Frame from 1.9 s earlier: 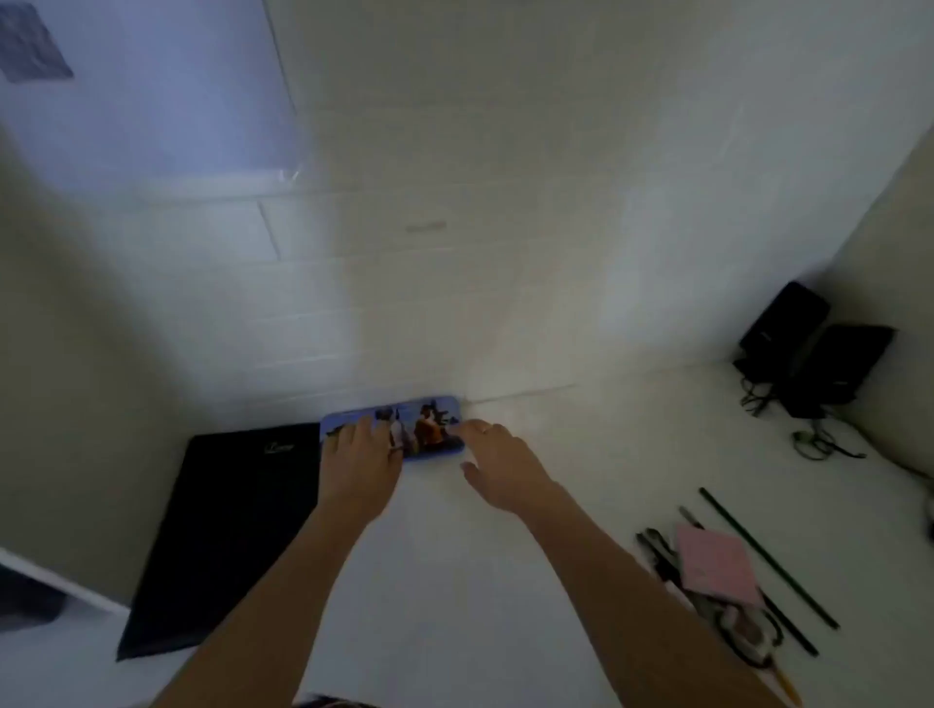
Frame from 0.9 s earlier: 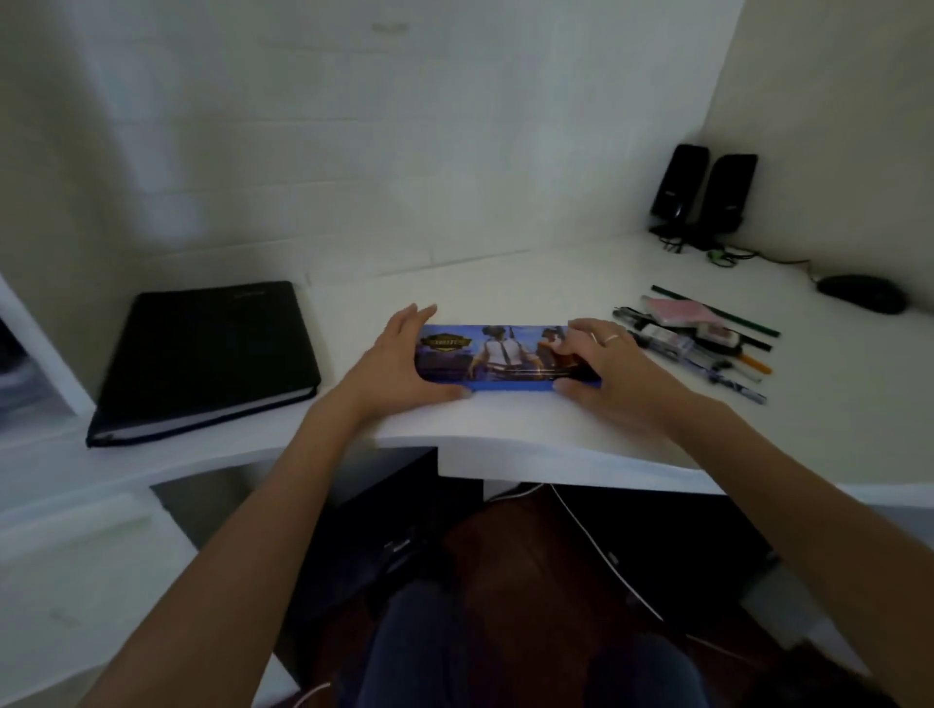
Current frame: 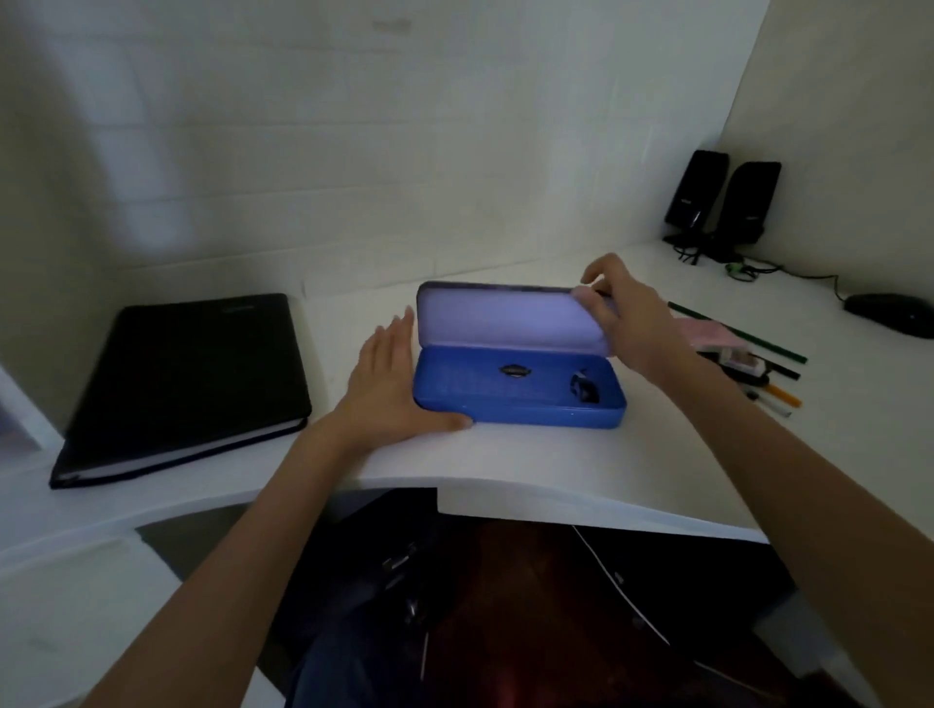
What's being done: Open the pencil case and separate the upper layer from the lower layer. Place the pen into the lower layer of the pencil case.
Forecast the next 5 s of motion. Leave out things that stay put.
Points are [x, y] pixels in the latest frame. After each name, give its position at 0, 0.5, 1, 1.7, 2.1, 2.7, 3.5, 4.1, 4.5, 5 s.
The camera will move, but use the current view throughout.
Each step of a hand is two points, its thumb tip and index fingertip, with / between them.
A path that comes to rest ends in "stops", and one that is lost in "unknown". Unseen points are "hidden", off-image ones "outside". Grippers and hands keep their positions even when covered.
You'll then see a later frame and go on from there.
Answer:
blue hinged pencil case: [518, 362] [519, 355] [488, 332] [454, 318] stops
blue inner tray: [520, 382] [520, 382] [499, 359] [551, 384] [560, 397] [577, 396] [570, 405] stops
clear pen with black grip: [679, 378] [679, 378] [679, 378] [679, 378] [679, 378] [656, 372] [633, 367] [596, 390] [557, 375] [553, 373]
left hand: [474, 417]/[413, 309] [477, 402]/[448, 336] [470, 390]/[422, 321] [438, 360]/[382, 318] [419, 356]/[407, 315] [517, 371]/[538, 356] [510, 369]/[536, 366] [541, 374]/[551, 357] [536, 384]/[549, 360] [516, 378]/[543, 360]
right hand: [577, 285]/[586, 285] [561, 305]/[560, 287] [537, 376]/[528, 369] [597, 418]/[580, 406] [613, 404]/[595, 393] [685, 383]/[670, 372] [671, 378]/[667, 377] [638, 392]/[627, 383] [582, 385]/[581, 379] [679, 372]/[683, 359]

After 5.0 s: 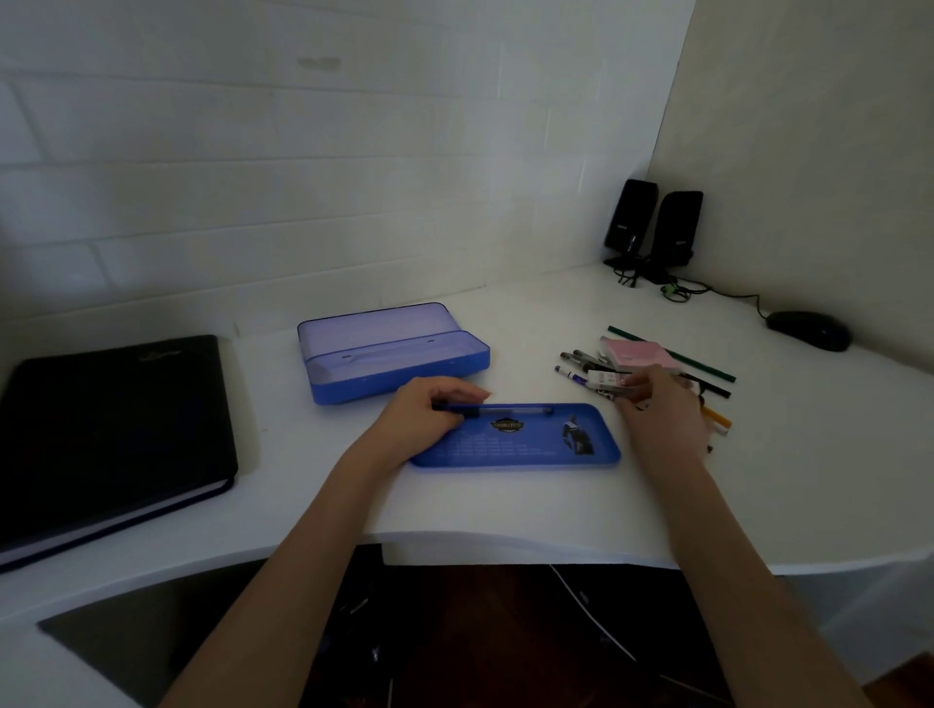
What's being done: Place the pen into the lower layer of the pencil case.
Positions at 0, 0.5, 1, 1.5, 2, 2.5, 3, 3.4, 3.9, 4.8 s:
clear pen with black grip: [620, 371] [622, 372] [615, 361] [509, 407] [512, 426] [497, 412] stops
clear pen with black grip: hidden hidden [625, 378] [625, 378] [625, 378] [625, 378] [625, 389] [611, 383] [537, 391] [497, 422]
left hand: [459, 414]/[486, 394] [461, 408]/[484, 394] [461, 409]/[483, 396] [440, 390]/[474, 380] [475, 408]/[486, 393] [458, 422]/[488, 398] [479, 417]/[493, 409] stops
right hand: [618, 398]/[621, 385] [652, 394]/[647, 389] [651, 379]/[648, 375] [551, 419]/[544, 413] [543, 427]/[542, 418] [654, 393]/[646, 390] [653, 400]/[650, 399] [640, 384]/[635, 386] [577, 389]/[568, 390] [574, 379]/[571, 380]

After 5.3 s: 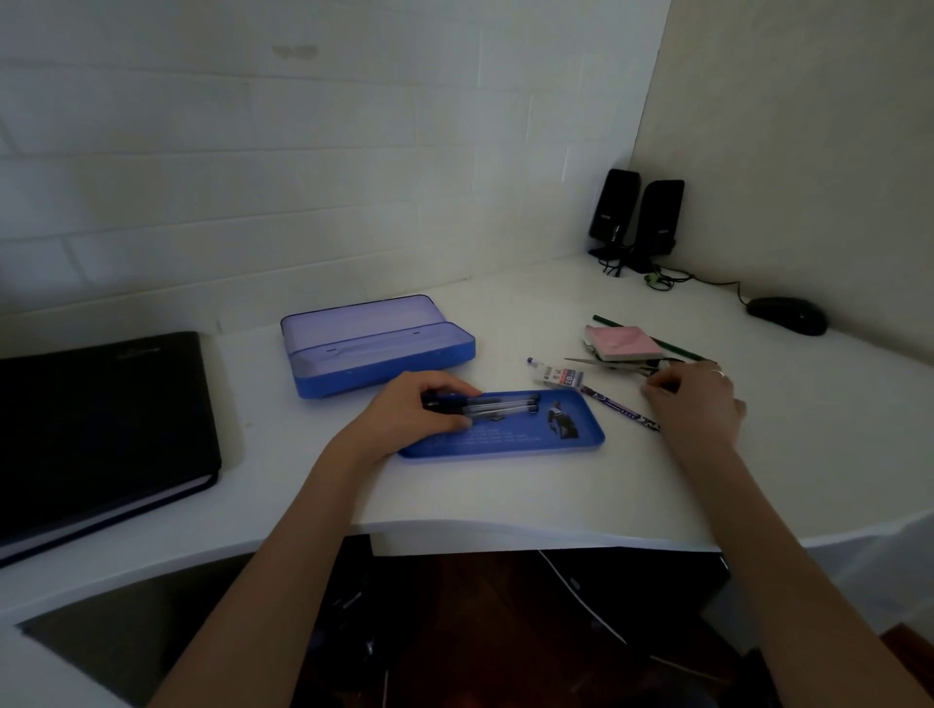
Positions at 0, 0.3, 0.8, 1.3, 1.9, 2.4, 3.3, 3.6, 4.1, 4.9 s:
clear pen with black grip: [636, 371] [625, 366] [532, 415] [487, 416] stops
blue and white patterned pen: [601, 399] [601, 399] [601, 399] [601, 399] [599, 396] [564, 389] [494, 426] stops
black-handled scissors: [641, 372] [641, 372] [641, 372] [641, 372] [641, 372] [641, 372] [641, 372] [641, 372] [627, 366] [610, 353]
pink sticky note pad: [623, 343] [623, 343] [623, 343] [623, 343] [623, 343] [623, 343] [623, 343] [623, 343] [623, 343] [596, 338]
left hand: [473, 420]/[483, 393] [471, 419]/[481, 392] [456, 410]/[480, 392] [477, 427]/[483, 390] stops
right hand: [654, 384]/[650, 381] [652, 371]/[644, 371] [576, 394]/[570, 391] [504, 418]/[516, 415] [605, 396]/[601, 392] [588, 395]/[577, 389] [500, 428]/[506, 423] [562, 373]/[561, 367] [598, 367]/[610, 338] [598, 356]/[602, 343]

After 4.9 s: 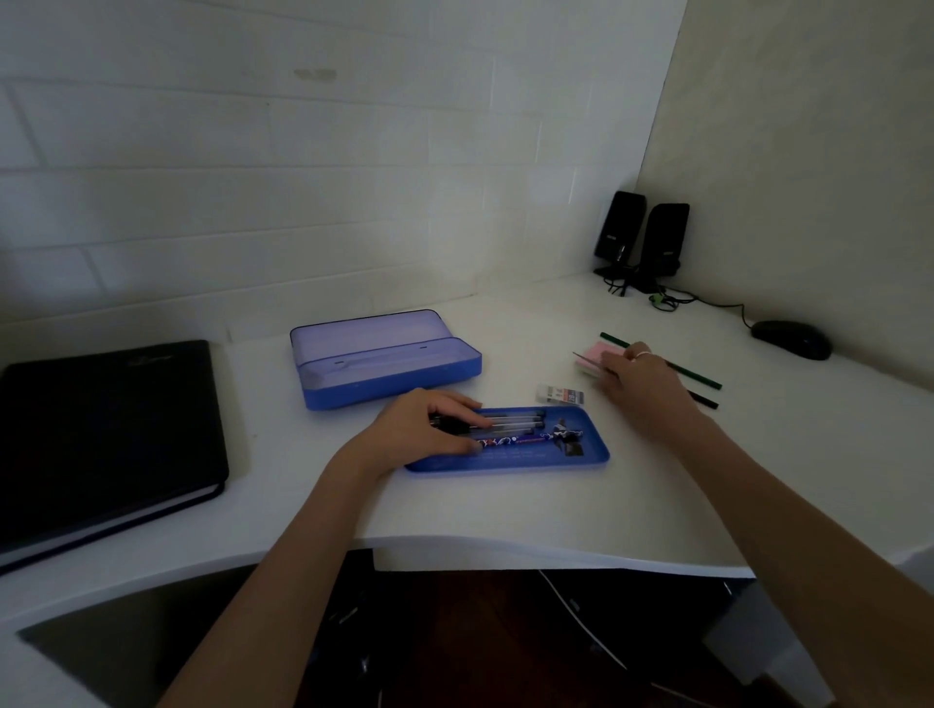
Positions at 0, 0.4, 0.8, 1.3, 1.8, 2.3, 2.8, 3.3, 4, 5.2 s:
yellow pencil: [681, 412] [681, 412] [681, 412] [681, 412] [630, 396] [634, 389] [514, 435] [471, 451] [500, 445] [495, 444]
white pencil: [655, 416] [655, 416] [655, 416] [655, 416] [655, 416] [655, 416] [655, 416] [655, 416] [629, 407] [487, 455]
black-handled scissors: [616, 372] [611, 358] [542, 360] [558, 378] stops
pink sticky note pad: [603, 358] [593, 347] [525, 352] [537, 352] stops
left hand: [483, 448]/[493, 420] [485, 448]/[497, 419] [482, 449]/[493, 420] [484, 448]/[494, 419] [482, 448]/[494, 420] [481, 444]/[489, 416] [463, 442]/[491, 419] [470, 435]/[490, 415] [477, 452]/[490, 410] [481, 441]/[490, 404]
right hand: [603, 375]/[607, 362] [609, 358]/[612, 342] [546, 365]/[542, 358] [620, 353]/[616, 349] [624, 385]/[622, 390] [624, 380]/[632, 378] [545, 436]/[515, 426] [484, 448]/[479, 442] [639, 406]/[634, 406] [506, 452]/[502, 450]

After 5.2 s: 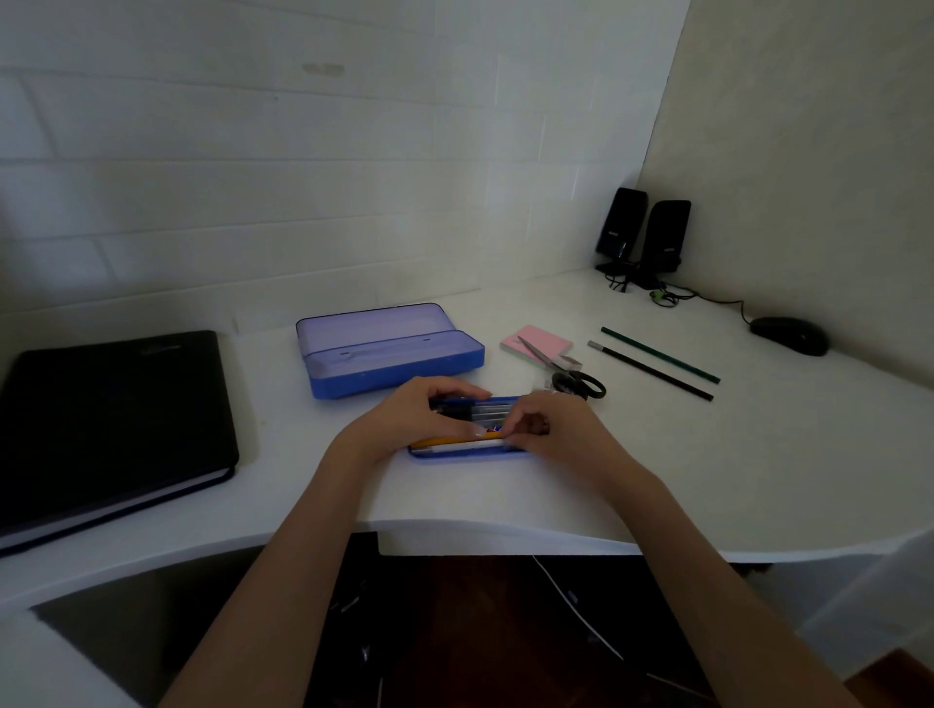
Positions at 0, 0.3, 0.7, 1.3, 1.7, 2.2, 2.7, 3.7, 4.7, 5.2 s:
black pencil: [649, 369] [649, 369] [647, 370] [628, 365] [533, 439] [487, 449] [485, 449] [500, 443] stops
green pencil: [660, 355] [660, 355] [660, 355] [660, 355] [660, 355] [660, 355] [660, 355] [662, 353] [505, 425] [497, 450]
left hand: [483, 430]/[492, 394] [481, 439]/[491, 396] [482, 436]/[490, 396] [482, 437]/[491, 395] [481, 436]/[491, 396] [482, 435]/[492, 395] [482, 437]/[491, 399] [563, 346]/[563, 346] [483, 425]/[486, 412] [472, 449]/[481, 436]
right hand: [507, 441]/[504, 438] [515, 429]/[517, 424] [641, 371]/[652, 354] [651, 375]/[638, 371] [560, 435]/[543, 424] [523, 442]/[516, 440] [494, 445]/[495, 433] [646, 354]/[650, 331] [524, 421]/[521, 420] [519, 443]/[514, 442]

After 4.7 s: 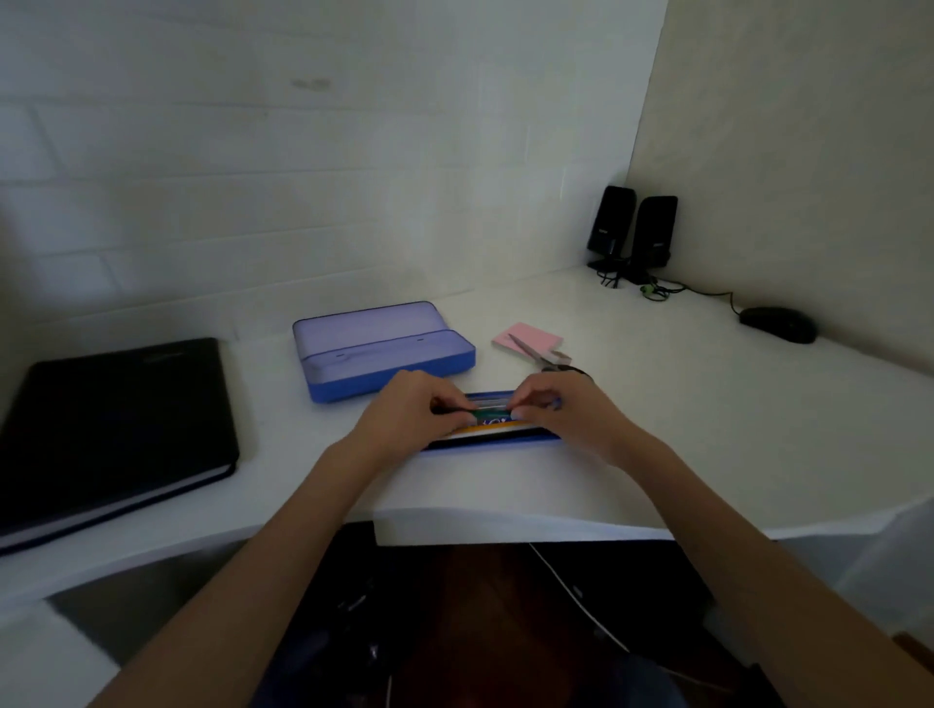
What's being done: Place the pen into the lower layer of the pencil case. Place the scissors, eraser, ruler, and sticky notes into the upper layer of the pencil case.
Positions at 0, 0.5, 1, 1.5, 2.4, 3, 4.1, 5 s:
blue hinged pencil case: [382, 350] [382, 350] [382, 350] [382, 350] [382, 350] [386, 345] [467, 326] [471, 399]
blue inner tray: [499, 420] [499, 420] [489, 418] [491, 419] [499, 415] [506, 410] hidden [565, 380]
green pencil: [493, 415] [485, 440] [483, 440] [492, 432] [492, 432] [492, 432] hidden hidden
black-handled scissors: [546, 363] [546, 363] [546, 363] [546, 363] [570, 358] [579, 351] stops
left hand: [473, 416]/[477, 405] [463, 439]/[472, 427] [471, 447]/[463, 393] [471, 441]/[473, 398] [481, 434]/[474, 381] [394, 366]/[393, 354] [463, 375]/[450, 381] [388, 360]/[383, 357]
right hand: [513, 412]/[510, 411] [508, 432]/[504, 432] [508, 440]/[495, 436] [501, 431]/[479, 412] [606, 368]/[583, 358] [556, 364]/[536, 367] [562, 330]/[547, 315] [626, 347]/[619, 333]

